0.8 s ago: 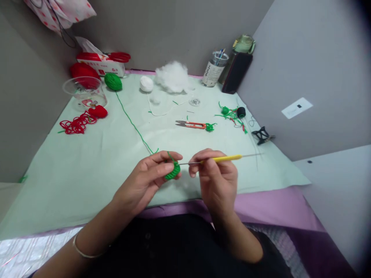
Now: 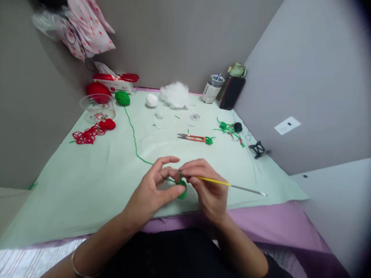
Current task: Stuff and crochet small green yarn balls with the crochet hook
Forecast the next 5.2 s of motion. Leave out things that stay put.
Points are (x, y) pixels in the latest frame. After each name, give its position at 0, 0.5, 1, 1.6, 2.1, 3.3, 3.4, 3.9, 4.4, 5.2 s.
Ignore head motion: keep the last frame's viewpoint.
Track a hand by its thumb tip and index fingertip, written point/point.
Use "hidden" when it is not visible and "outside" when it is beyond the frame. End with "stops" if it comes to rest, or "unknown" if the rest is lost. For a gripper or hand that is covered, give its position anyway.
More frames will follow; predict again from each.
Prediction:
yellow-handled crochet hook: (217, 181) (234, 99) (180, 148) stops
small green crocheted piece: (181, 189) (170, 151) (172, 95) (188, 92) (174, 84) (166, 110) (165, 115) stops
large clump of white stuffing: (174, 95) (174, 95) (174, 95) (174, 95) (174, 95) (171, 92) (169, 95) (161, 89) (173, 80) (185, 91)
small tuft of white stuffing: hidden hidden hidden hidden hidden hidden hidden hidden (117, 58) (163, 86)
left hand: (187, 186)/(179, 163) (177, 146)/(176, 148) (173, 100)/(173, 105) (174, 150)/(195, 138) (171, 95)/(172, 95) (162, 115)/(165, 119) (160, 115)/(166, 120) (156, 90)/(152, 80) (124, 65)/(113, 55) (165, 96)/(162, 65)
right hand: (189, 175)/(182, 175) (221, 96)/(215, 97) (177, 119)/(175, 114) (187, 100)/(185, 100) (175, 100)/(170, 98) (173, 100)/(176, 81) (173, 102)/(174, 87) (169, 89)/(163, 82) (183, 81)/(180, 77) (160, 75)/(163, 79)

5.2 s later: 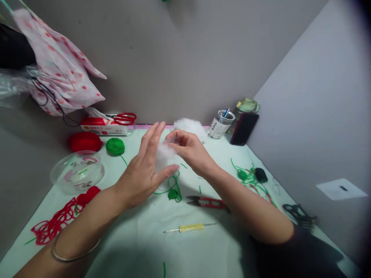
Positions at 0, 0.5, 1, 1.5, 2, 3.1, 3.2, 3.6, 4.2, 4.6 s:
small green crocheted piece: (173, 195) (172, 194) (183, 182) (187, 171) (190, 176) (194, 174) (195, 172) (193, 175) (190, 177) (186, 179)
small tuft of white stuffing: (166, 155) (144, 156) (165, 172) (168, 173) (171, 178) (175, 170) (170, 167) (185, 186) (180, 187) (176, 185)
left hand: (169, 164)/(165, 126) (154, 153)/(159, 157) (184, 182)/(181, 179) (182, 176)/(177, 172) (184, 179)/(181, 178) (181, 166)/(179, 152) (177, 161)/(171, 147) (193, 180)/(184, 171) (186, 181)/(183, 178) (182, 182)/(179, 178)
right hand: (162, 143)/(167, 144) (173, 203)/(179, 194) (198, 181)/(189, 183) (184, 192)/(179, 187) (197, 172)/(194, 174) (193, 175)/(199, 189) (194, 172)/(198, 187) (193, 180)/(197, 191) (190, 184)/(190, 191) (186, 186)/(186, 189)

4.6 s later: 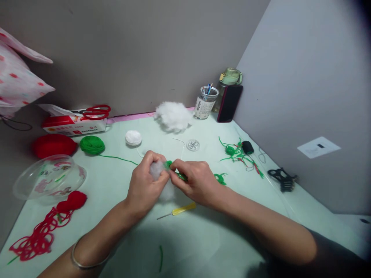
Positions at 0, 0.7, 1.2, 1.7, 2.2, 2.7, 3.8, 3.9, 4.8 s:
small green crocheted piece: (169, 165) (173, 184) (177, 155) (174, 159) (174, 161) (177, 185) (173, 229) (175, 230) (171, 237)
small tuft of white stuffing: (160, 174) (161, 170) (162, 167) (174, 174) (175, 178) (178, 208) (174, 250) (176, 252) (177, 258)
left hand: (166, 169)/(162, 166) (178, 168)/(188, 159) (167, 160)/(160, 154) (173, 165)/(170, 159) (174, 166)/(171, 167) (179, 195)/(175, 188) (171, 245)/(168, 232) (175, 251)/(170, 232) (175, 247)/(166, 244)
right hand: (170, 172)/(172, 176) (175, 182)/(183, 189) (179, 158)/(185, 167) (177, 164)/(177, 170) (186, 168)/(179, 172) (191, 194)/(182, 195) (178, 232)/(184, 234) (181, 233)/(185, 235) (177, 242)/(185, 240)

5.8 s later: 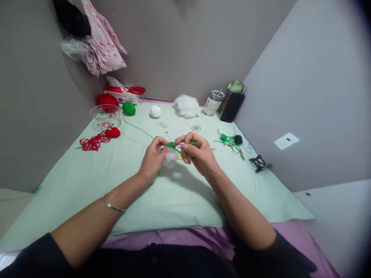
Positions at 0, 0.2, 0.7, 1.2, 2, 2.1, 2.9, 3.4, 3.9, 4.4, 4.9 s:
left hand: (172, 146)/(166, 146) (171, 146)/(164, 145) (173, 147)/(173, 147) (172, 151)/(165, 148) (169, 150)/(162, 147) (170, 148)/(164, 148) (174, 150)/(166, 148) (173, 142)/(172, 148) (171, 153)/(165, 150) (177, 150)/(170, 149) (171, 150)/(164, 149)
right hand: (181, 143)/(185, 146) (174, 151)/(176, 151) (176, 151)/(183, 155) (172, 159)/(174, 160) (169, 155)/(172, 160) (171, 152)/(174, 158) (173, 154)/(177, 153) (178, 150)/(183, 154) (174, 158)/(176, 161) (176, 149)/(183, 155) (172, 159)/(173, 158)

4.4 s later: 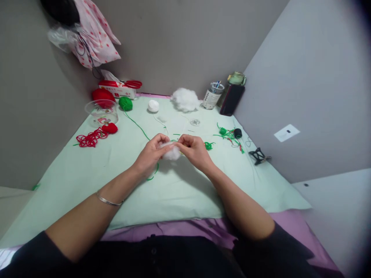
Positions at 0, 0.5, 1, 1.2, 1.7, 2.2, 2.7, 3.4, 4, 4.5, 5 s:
small green crocheted piece: (173, 142) (167, 143) (173, 141) (170, 142) (168, 143) (166, 143) (167, 141) stops
small tuft of white stuffing: (172, 151) (165, 152) (175, 148) (173, 150) (171, 148) (164, 152) (167, 150) (169, 153) stops
left hand: (175, 144)/(169, 144) (169, 145)/(162, 144) (174, 146)/(171, 143) (171, 147)/(166, 146) (171, 142)/(166, 144) (169, 145)/(161, 143) (170, 142)/(162, 142) (171, 145)/(169, 145) (168, 146)/(161, 143) stops
right hand: (174, 143)/(181, 149) (171, 154)/(171, 152) (178, 144)/(181, 148) (174, 147)/(178, 152) (170, 144)/(177, 149) (170, 149)/(172, 155) (176, 142)/(180, 140) (173, 147)/(178, 150) (169, 149)/(172, 155) (173, 145)/(177, 150) (174, 144)/(179, 150)

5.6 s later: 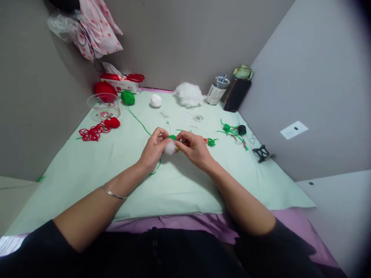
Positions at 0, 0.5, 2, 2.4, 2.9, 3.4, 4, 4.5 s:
right hand: (174, 142)/(178, 146) (175, 142)/(178, 149) (175, 144)/(178, 149) (174, 144)/(176, 150) (181, 137)/(184, 139) (175, 144)/(177, 145) (176, 140)/(180, 147) (176, 144)/(178, 145)

